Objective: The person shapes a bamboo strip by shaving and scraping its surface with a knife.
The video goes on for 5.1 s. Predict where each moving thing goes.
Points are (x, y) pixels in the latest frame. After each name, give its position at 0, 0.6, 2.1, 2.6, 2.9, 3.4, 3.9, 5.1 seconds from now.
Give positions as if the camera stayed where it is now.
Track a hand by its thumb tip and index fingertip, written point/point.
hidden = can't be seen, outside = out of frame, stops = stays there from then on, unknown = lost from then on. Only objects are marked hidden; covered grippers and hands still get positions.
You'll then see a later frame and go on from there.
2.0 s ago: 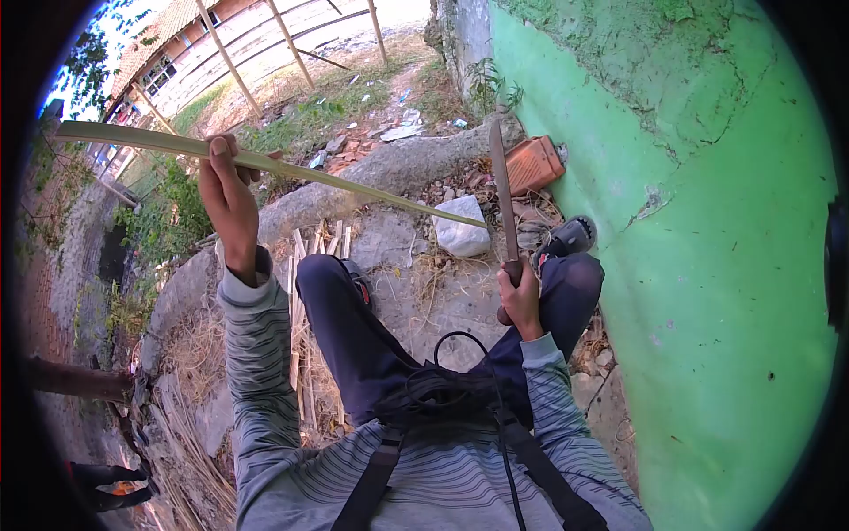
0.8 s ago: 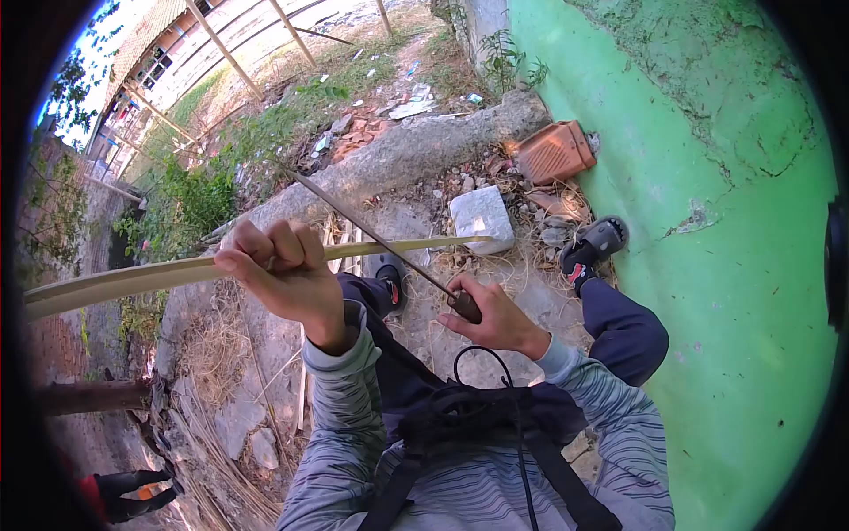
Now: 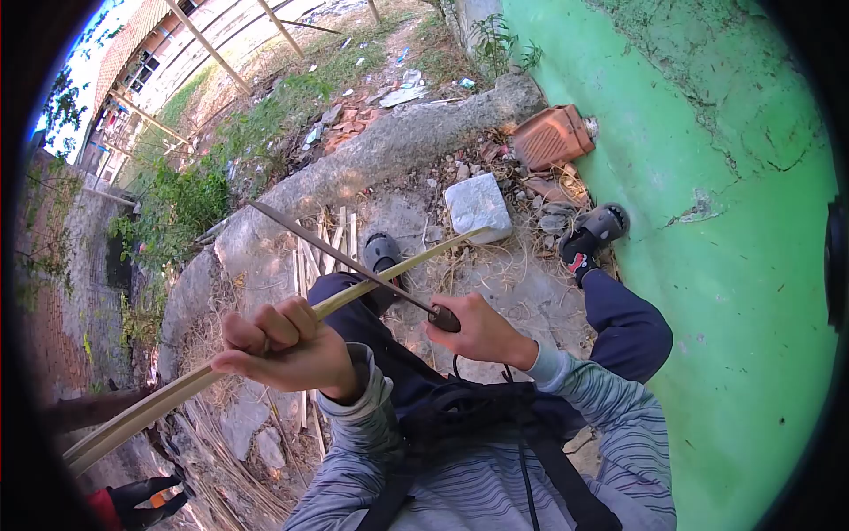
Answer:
long bamboo strip: (318, 309) (315, 313) (320, 325) (303, 314) (294, 310) (281, 250) (306, 279) (290, 277)
long knife with wooden handle: (356, 265) (347, 269) (380, 256) (388, 254) (429, 235) (457, 235) (413, 231) (455, 238)
left hand: (209, 367)/(260, 347) (208, 370)/(256, 353) (221, 399)/(270, 376) (203, 368)/(247, 354) (196, 358)/(239, 346) (345, 260)/(319, 191) (332, 238)/(357, 267) (347, 219)/(358, 261)
right hand: (426, 330)/(435, 321) (421, 325)/(433, 320) (442, 300)/(453, 296) (443, 297)/(452, 295) (458, 275)/(470, 276) (466, 264)/(475, 267) (456, 279)/(464, 279) (469, 274)/(477, 274)

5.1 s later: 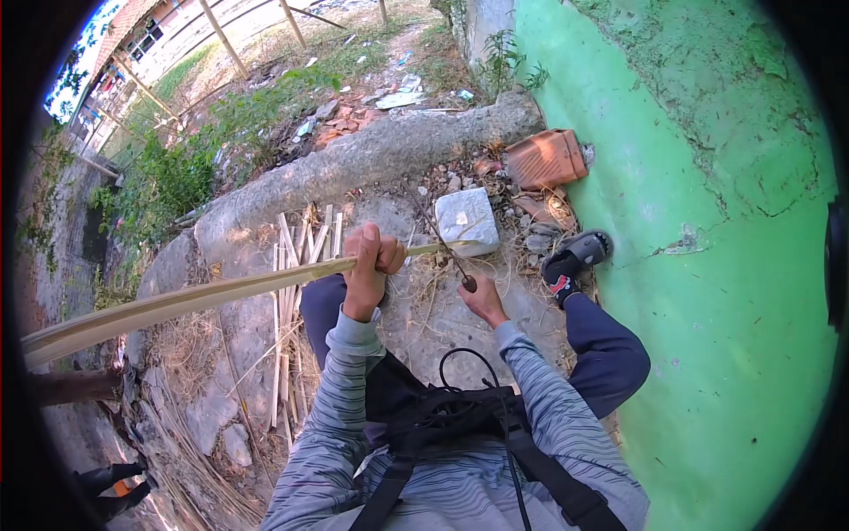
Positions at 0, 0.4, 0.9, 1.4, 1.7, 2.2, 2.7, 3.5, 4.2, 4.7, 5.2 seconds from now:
long bamboo strip: (295, 276) (285, 271) (283, 222) (269, 264) (270, 201) (288, 209) (302, 187) (273, 184) (272, 173) (281, 170) (287, 166)
long knife with wooden handle: (448, 250) (462, 240) (459, 246) (459, 249) (462, 237) (468, 244) (472, 243) (472, 249) (474, 256) (464, 246) (474, 263)
left hand: (364, 223)/(367, 266) (359, 223)/(359, 258) (383, 191)/(377, 234) (330, 217)/(344, 262) (353, 169)/(359, 216) (390, 171)/(390, 221) (401, 159)/(393, 202) (381, 165)/(376, 205) (375, 157)/(368, 200) (369, 149)/(363, 195) (382, 152)/(374, 197)
right hand: (460, 287)/(467, 287) (472, 284)/(478, 288) (472, 293)/(478, 296) (471, 294)/(478, 297) (469, 278)/(473, 282) (469, 279)/(477, 285) (475, 277)/(479, 281) (467, 287)/(470, 293) (473, 289)/(477, 296) (469, 294)/(474, 297) (470, 299)/(474, 307)

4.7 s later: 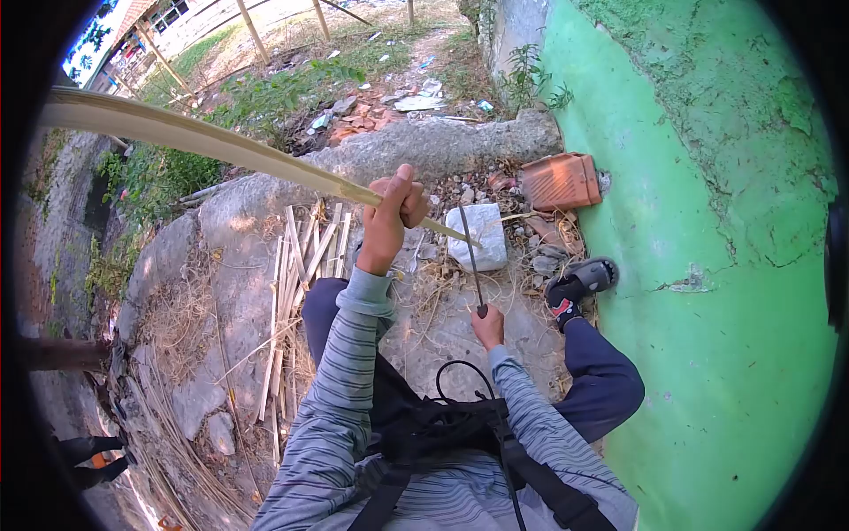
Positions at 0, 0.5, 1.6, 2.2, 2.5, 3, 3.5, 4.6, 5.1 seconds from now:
long bamboo strip: (305, 174) (312, 171) (288, 224) (244, 294) (246, 315) (286, 269) (296, 284) stops
long knife with wooden handle: (474, 263) (481, 281) (486, 287) (470, 271) (444, 267) (467, 285) (460, 267) (444, 259) (456, 256)
left hand: (402, 164)/(390, 210) (416, 169)/(401, 214) (355, 192)/(359, 234) (239, 247)/(279, 288) (250, 267)/(291, 309) (342, 234)/(362, 272) (326, 243)/(345, 277) (326, 241)/(345, 272) (328, 237)/(344, 269)
right hand: (474, 311)/(478, 314) (474, 316)/(477, 324) (471, 324)/(474, 330) (469, 320)/(475, 324) (460, 324)/(467, 322) (468, 326)/(474, 327) (464, 303)/(469, 304) stops

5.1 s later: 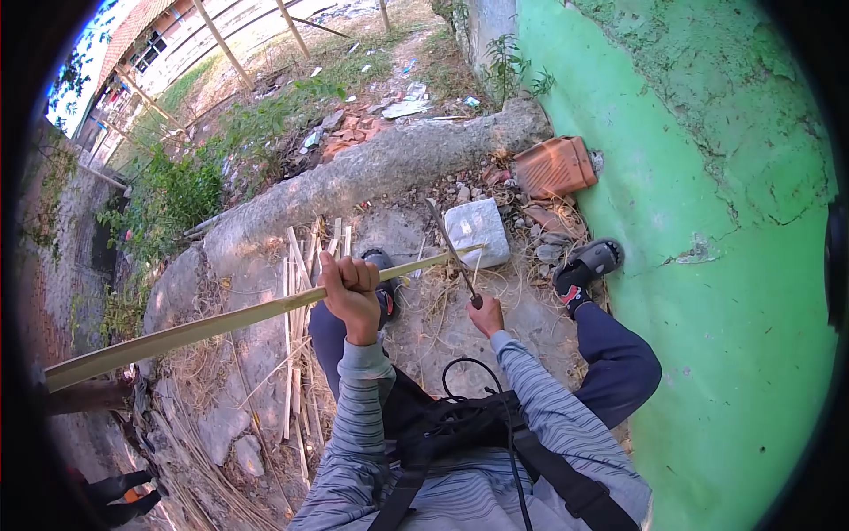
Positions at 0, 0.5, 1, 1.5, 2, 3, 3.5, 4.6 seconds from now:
long bamboo strip: (292, 301) (293, 340) (248, 409) (232, 378) (294, 291) (311, 318) (313, 317) (361, 370)
long knife with wooden handle: (455, 256) (476, 240) (438, 253) (478, 284) (523, 299) (462, 262) (462, 262) (473, 253)
left hand: (316, 256)/(336, 284) (181, 334)/(225, 368) (143, 402)/(188, 433) (127, 388)/(169, 408) (312, 267)/(351, 276) (342, 273)/(353, 306) (349, 267)/(356, 306) (457, 293)/(445, 274)
right hand: (469, 302)/(473, 302) (484, 283)/(489, 284) (462, 300)/(469, 298) (489, 332)/(495, 335) (509, 327)/(511, 338) (472, 296)/(478, 297) stops

